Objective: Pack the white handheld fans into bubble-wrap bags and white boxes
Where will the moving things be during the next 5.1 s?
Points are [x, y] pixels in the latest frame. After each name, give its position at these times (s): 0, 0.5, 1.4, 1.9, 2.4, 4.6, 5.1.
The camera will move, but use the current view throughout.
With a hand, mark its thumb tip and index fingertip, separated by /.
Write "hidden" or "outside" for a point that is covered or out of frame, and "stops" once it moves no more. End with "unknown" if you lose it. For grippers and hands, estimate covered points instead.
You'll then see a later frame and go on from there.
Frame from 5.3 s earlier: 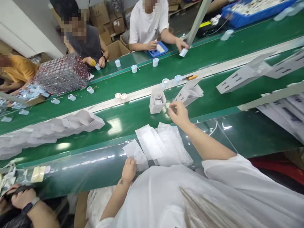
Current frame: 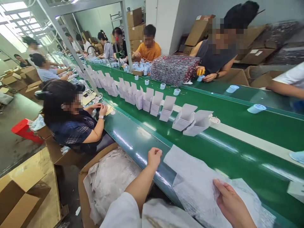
stack of bubble-wrap bags: [209, 190] [212, 194] [202, 190] [200, 188] [204, 192] [212, 191] [212, 191]
left hand: [163, 150]/[161, 152] [197, 188]/[191, 170] [192, 190]/[184, 171] [173, 179]/[180, 177] [194, 176]/[189, 175] outside outside
right hand: [210, 180]/[215, 181] [199, 204]/[199, 203] [236, 213]/[239, 204] [215, 184]/[217, 178] [207, 175]/[208, 171] outside outside

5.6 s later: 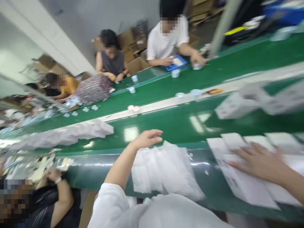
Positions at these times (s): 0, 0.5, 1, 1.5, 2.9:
open white box: [115, 130] [115, 130] [93, 133] [102, 126] hidden
open white box: [104, 129] [104, 129] [103, 124] [113, 121] hidden
flat white box blank: hidden hidden hidden [168, 145] [218, 175]
left hand: [157, 139]/[159, 134] [86, 143]/[85, 135] [88, 139]/[86, 133] [85, 137]/[85, 139] [199, 166]/[193, 161]

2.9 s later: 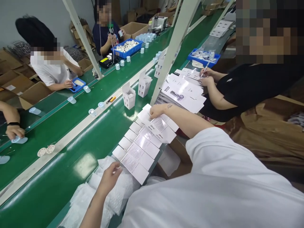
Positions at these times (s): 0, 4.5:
flat white box blank: [134, 161] [128, 165]
flat white box blank: [159, 125] [147, 133]
left hand: [122, 168]/[121, 165] [145, 126]/[140, 128]
right hand: [152, 120]/[156, 117] [158, 158]/[162, 141]

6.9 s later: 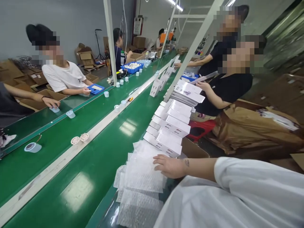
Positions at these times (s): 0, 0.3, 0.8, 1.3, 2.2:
printed white box blank: outside [129, 190] [192, 131] [194, 98] [201, 94]
right hand: [164, 173]/[156, 172] [171, 180]/[159, 144] [226, 146]/[213, 118] [208, 97]/[202, 99] [208, 105]/[205, 98]

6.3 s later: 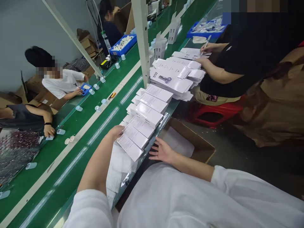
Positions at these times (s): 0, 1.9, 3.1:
white folding box: hidden outside [139, 123]
left hand: [125, 128]/[124, 128] outside [135, 126]/[133, 127]
right hand: [156, 138]/[154, 141] [102, 180]/[103, 177] [159, 140]/[160, 136]

